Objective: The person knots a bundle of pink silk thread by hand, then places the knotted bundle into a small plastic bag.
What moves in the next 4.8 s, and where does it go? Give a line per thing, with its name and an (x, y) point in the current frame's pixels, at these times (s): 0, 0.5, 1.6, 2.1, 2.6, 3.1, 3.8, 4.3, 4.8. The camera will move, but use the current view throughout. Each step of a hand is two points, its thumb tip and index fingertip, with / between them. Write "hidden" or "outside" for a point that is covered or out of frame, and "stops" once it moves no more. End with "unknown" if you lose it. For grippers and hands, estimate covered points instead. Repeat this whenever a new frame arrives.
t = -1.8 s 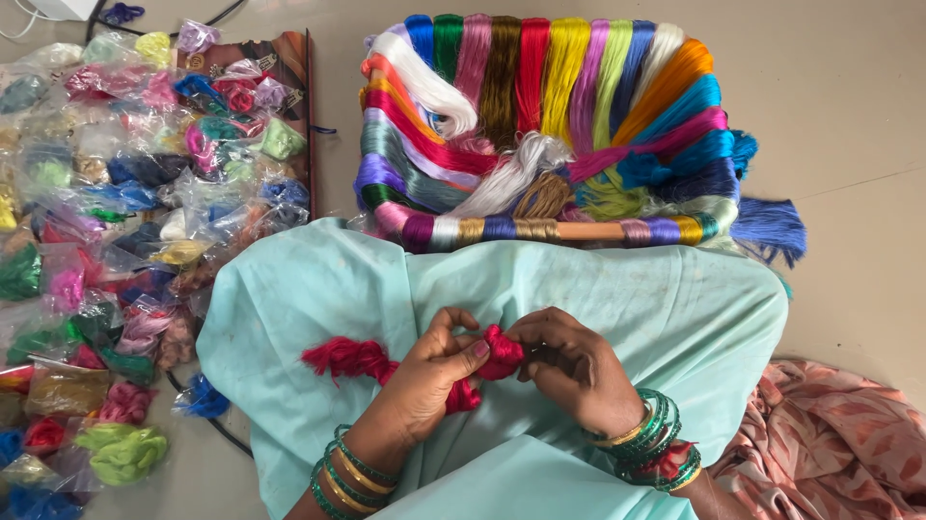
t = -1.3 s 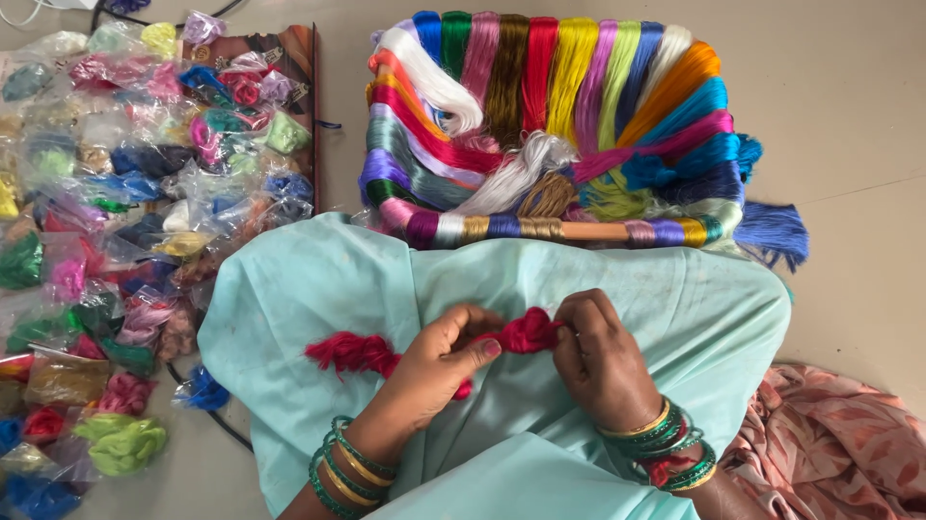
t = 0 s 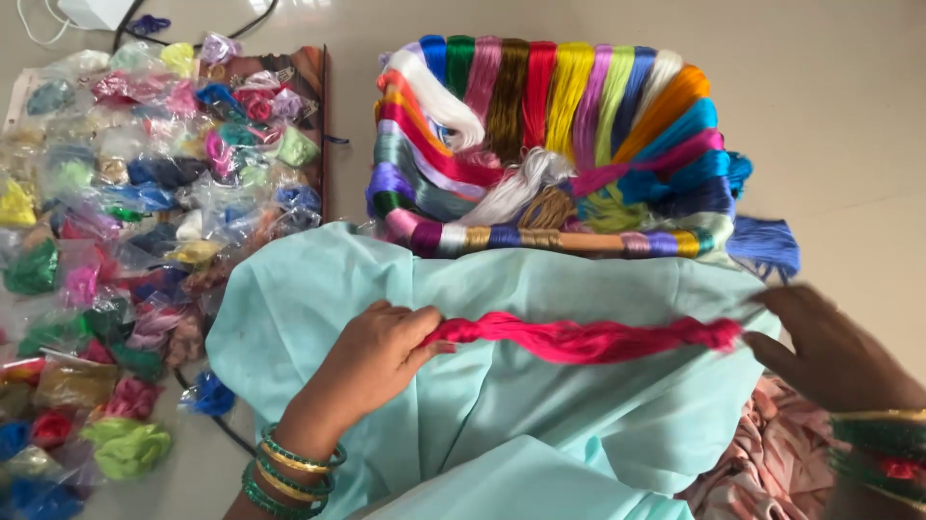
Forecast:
deep pink silk thread bundle: (579, 342) (467, 320) (487, 334) (483, 353) (488, 378) (486, 388) (493, 371) (496, 355) (494, 367)
left hand: (445, 353)/(427, 344) (360, 328)/(358, 319) (503, 347)/(511, 316) (495, 380)/(511, 382) (518, 394)/(516, 418) (508, 422)/(509, 401) (496, 361)/(498, 355) (504, 362)/(496, 340) (485, 354)/(489, 346)
right hand: (734, 343)/(738, 306) (585, 336)/(578, 335) (537, 408)/(525, 391) (485, 353)/(457, 319) (521, 419)/(470, 355) (511, 408)/(487, 356) (523, 377)/(531, 344) (529, 361)/(520, 337) (523, 374)/(510, 353)

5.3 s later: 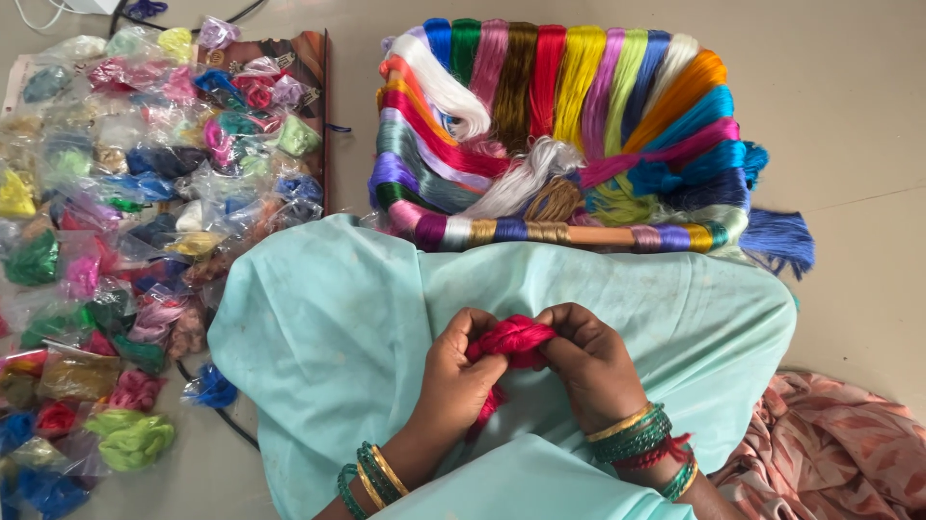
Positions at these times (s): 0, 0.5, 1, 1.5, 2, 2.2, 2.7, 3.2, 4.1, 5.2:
deep pink silk thread bundle: (509, 339) (507, 358) (514, 356) (520, 357) (513, 352) (512, 347) (537, 348) (554, 320) (601, 266) (608, 272)
left hand: (504, 356)/(505, 329) (496, 358)/(510, 338) (502, 363)/(512, 327) (509, 358)/(517, 350) (497, 344)/(509, 321) (497, 336)/(508, 317) (509, 349)/(501, 349) (509, 341)/(506, 333) (426, 230)/(432, 221) (328, 201)/(311, 188)
right hand: (546, 343)/(537, 324) (538, 364)/(522, 343) (545, 354)/(528, 338) (545, 346)/(530, 327) (538, 355)/(526, 321) (527, 380)/(534, 311) (576, 350)/(565, 323) (597, 324)/(590, 301) (592, 276)/(602, 245) (592, 286)/(600, 251)

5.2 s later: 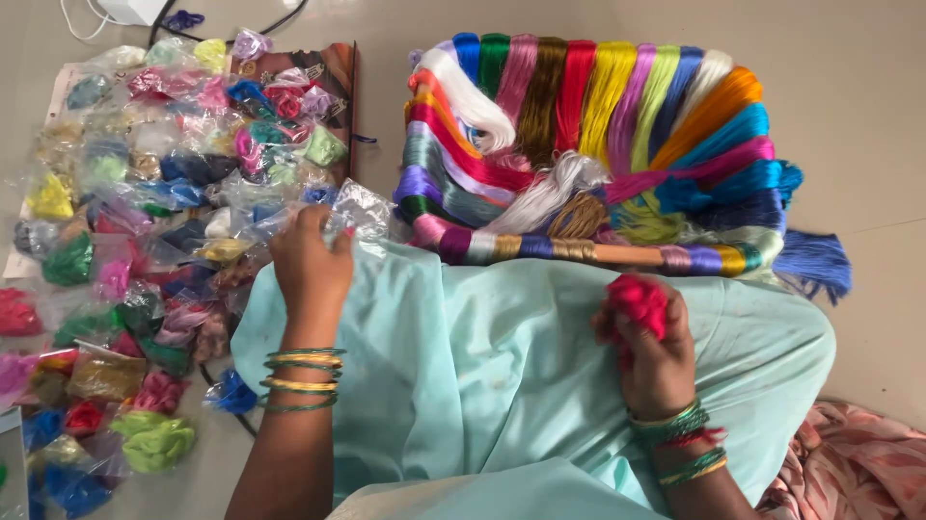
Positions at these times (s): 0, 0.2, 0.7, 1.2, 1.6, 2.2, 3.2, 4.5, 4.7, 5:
deep pink silk thread bundle: (637, 305) (550, 318) (542, 374) (552, 385) (592, 361) (672, 334) (563, 390) (595, 355) (591, 357) (577, 356)
small clear plastic bag: hidden hidden (590, 280) (572, 286) (522, 304) (495, 312) (551, 360) (563, 349) (563, 366) (568, 351)
small clear plastic bag: (360, 211) (335, 241) (266, 323) stops
left hand: (352, 222)/(336, 209) (466, 259)/(468, 233) (560, 298)/(566, 295) (575, 284)/(569, 277) (470, 302)/(466, 298) (527, 365)/(511, 339) (542, 369)/(542, 359) (563, 351)/(561, 344) stops
right hand: (620, 318)/(629, 282) (573, 330)/(556, 299) (562, 386)/(536, 356) (574, 397)/(540, 361) (597, 365)/(586, 335) (663, 337)/(669, 309) (573, 398)/(553, 361) (596, 376)/(611, 333) (590, 376)/(597, 341) (596, 373)/(578, 338)

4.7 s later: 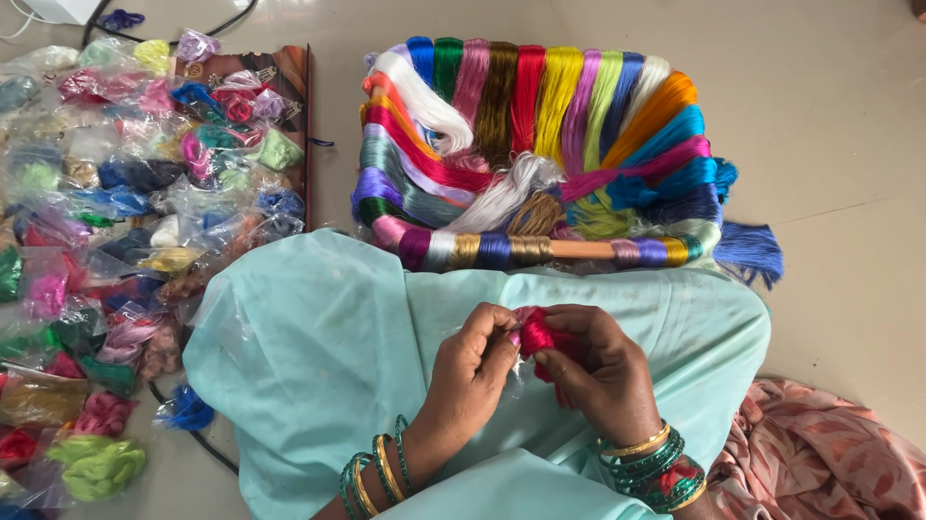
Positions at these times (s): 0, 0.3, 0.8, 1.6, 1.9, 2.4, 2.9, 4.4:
deep pink silk thread bundle: (544, 339) (530, 339) (523, 321) (506, 328) (512, 346) (488, 403) hidden (496, 375)
small clear plastic bag: (518, 350) (521, 335) (511, 321) (503, 332) (508, 349) (489, 395) hidden (494, 366)
left hand: (515, 337)/(516, 333) (520, 338)/(517, 334) (505, 334)/(507, 332) (510, 354)/(506, 343) (502, 344)/(493, 321) (498, 355)/(499, 351) (533, 369)/(528, 371) (503, 359)/(494, 344)
right hand: (544, 358)/(549, 325) (550, 355)/(531, 322) (539, 364)/(528, 323) (535, 378)/(526, 360) (550, 385)/(543, 372) (531, 404)/(517, 391) (553, 432)/(505, 416) (615, 344)/(622, 310)

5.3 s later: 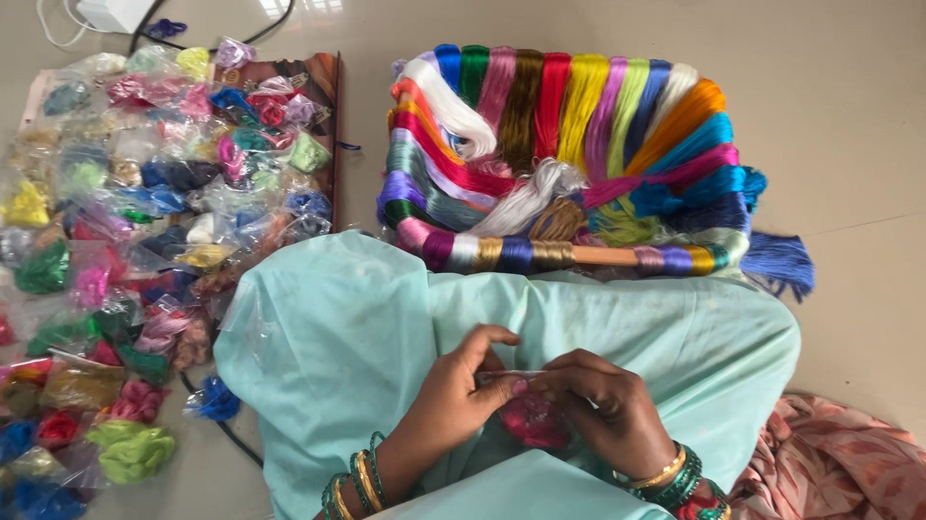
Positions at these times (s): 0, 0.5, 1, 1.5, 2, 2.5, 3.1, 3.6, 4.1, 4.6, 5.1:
deep pink silk thread bundle: (532, 419) (395, 237) (272, 175) stops
small clear plastic bag: (530, 409) (393, 232) (268, 173) stops
light pink silk thread bundle: (648, 259) (648, 259) (648, 259) (648, 259) (649, 258) (622, 224) (563, 248) (607, 290) (652, 357) (646, 344) (696, 352)
left hand: (519, 386)/(506, 369) (359, 242)/(364, 232) (241, 179)/(249, 179) (349, 255)/(306, 219) (390, 279)/(370, 258) (392, 277)/(376, 258) (526, 283)/(512, 223) (518, 307)/(506, 294) (543, 386)/(524, 360) (497, 359)/(480, 348) (535, 371)/(532, 359)
right hand: (559, 397)/(540, 382) (653, 336)/(629, 308) (663, 319)/(655, 291) (680, 302)/(673, 281) (621, 227)/(640, 229) (626, 218)/(623, 228) (611, 265)/(597, 254) (747, 307)/(733, 280) (633, 394)/(645, 299) (831, 356)/(814, 322) (562, 397)/(543, 310)

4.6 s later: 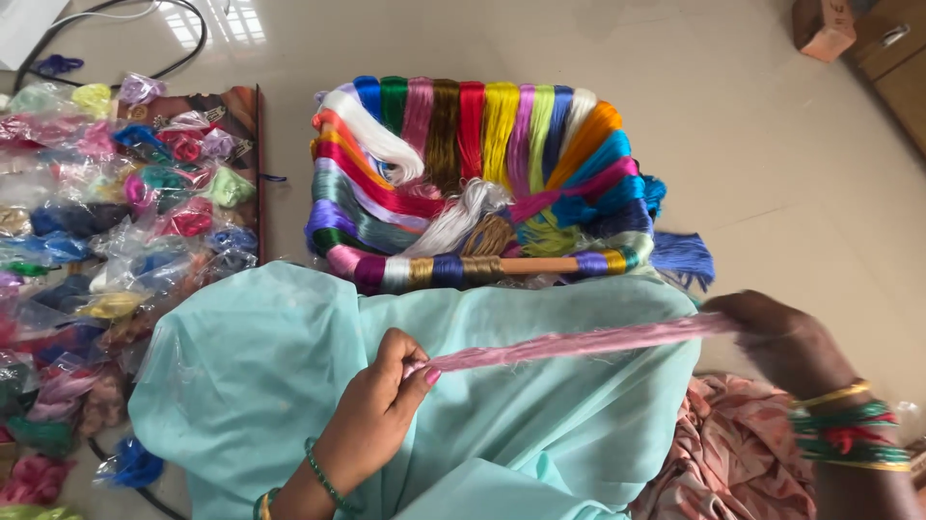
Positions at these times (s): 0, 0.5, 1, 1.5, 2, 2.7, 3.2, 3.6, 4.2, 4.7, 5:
light pink silk thread bundle: (572, 344) (610, 344) (571, 340) (533, 333) (554, 363) (565, 346) (558, 344) (561, 356) (607, 346) (515, 391) (568, 395)
left hand: (433, 374)/(416, 365) (467, 380)/(463, 368) (432, 356)/(423, 351) (422, 349)/(414, 345) (449, 369)/(445, 360) (456, 366)/(446, 362) (421, 366)/(411, 357) (446, 389)/(454, 361) (447, 383)/(455, 365) (460, 406)/(469, 391) (442, 396)/(453, 387)
right hand: (723, 335)/(708, 307) (497, 402)/(471, 321) (750, 346)/(753, 301) (579, 327)/(560, 307) (576, 353)/(567, 292) (718, 338)/(705, 299) (668, 306)/(668, 288) (656, 342)/(645, 289) (785, 337)/(756, 314) (575, 342)/(551, 303) (696, 315)/(681, 283)

